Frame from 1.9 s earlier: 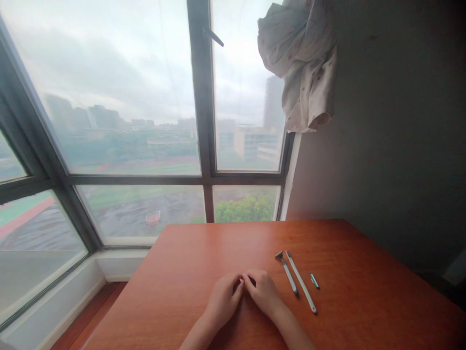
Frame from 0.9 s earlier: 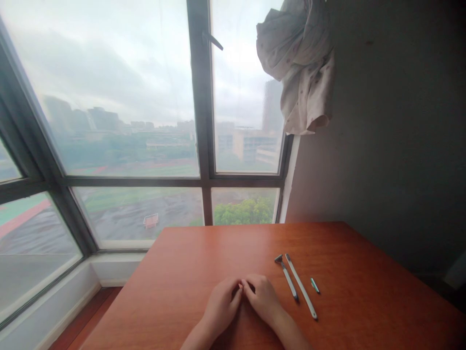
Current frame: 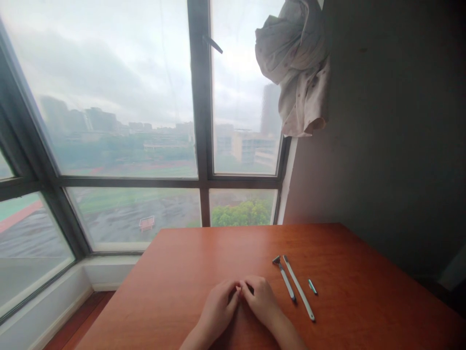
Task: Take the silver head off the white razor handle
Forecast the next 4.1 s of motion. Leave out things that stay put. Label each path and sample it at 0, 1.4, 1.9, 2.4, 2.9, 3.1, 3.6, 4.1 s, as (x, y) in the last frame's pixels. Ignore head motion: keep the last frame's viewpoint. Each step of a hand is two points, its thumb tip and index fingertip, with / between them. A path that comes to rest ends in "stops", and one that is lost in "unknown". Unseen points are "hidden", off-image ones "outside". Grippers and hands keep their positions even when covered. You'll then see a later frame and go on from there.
white-handled razor with silver head: (285, 278) (285, 278) (285, 278) (285, 278) (259, 279) (243, 281) (240, 278) (237, 278)
long white toothbrush: (299, 288) (299, 288) (299, 288) (299, 288) (266, 288) (248, 291) (245, 291) (244, 290)
small silver-green cylindrical piece: (313, 287) (313, 287) (313, 287) hidden hidden hidden hidden (251, 283)
left hand: (237, 293)/(246, 292) (238, 291)/(246, 293) (238, 290)/(245, 290) (239, 290)/(245, 289) (235, 286)/(241, 281) (234, 286)/(240, 280) (240, 290)/(245, 280) (237, 290)/(243, 278)
right hand: (244, 282)/(243, 295) (245, 283)/(244, 295) (258, 273)/(253, 276) (309, 278)/(305, 270) (270, 275)/(266, 276) (253, 277)/(249, 278) (249, 277)/(245, 278) (254, 274)/(247, 271)

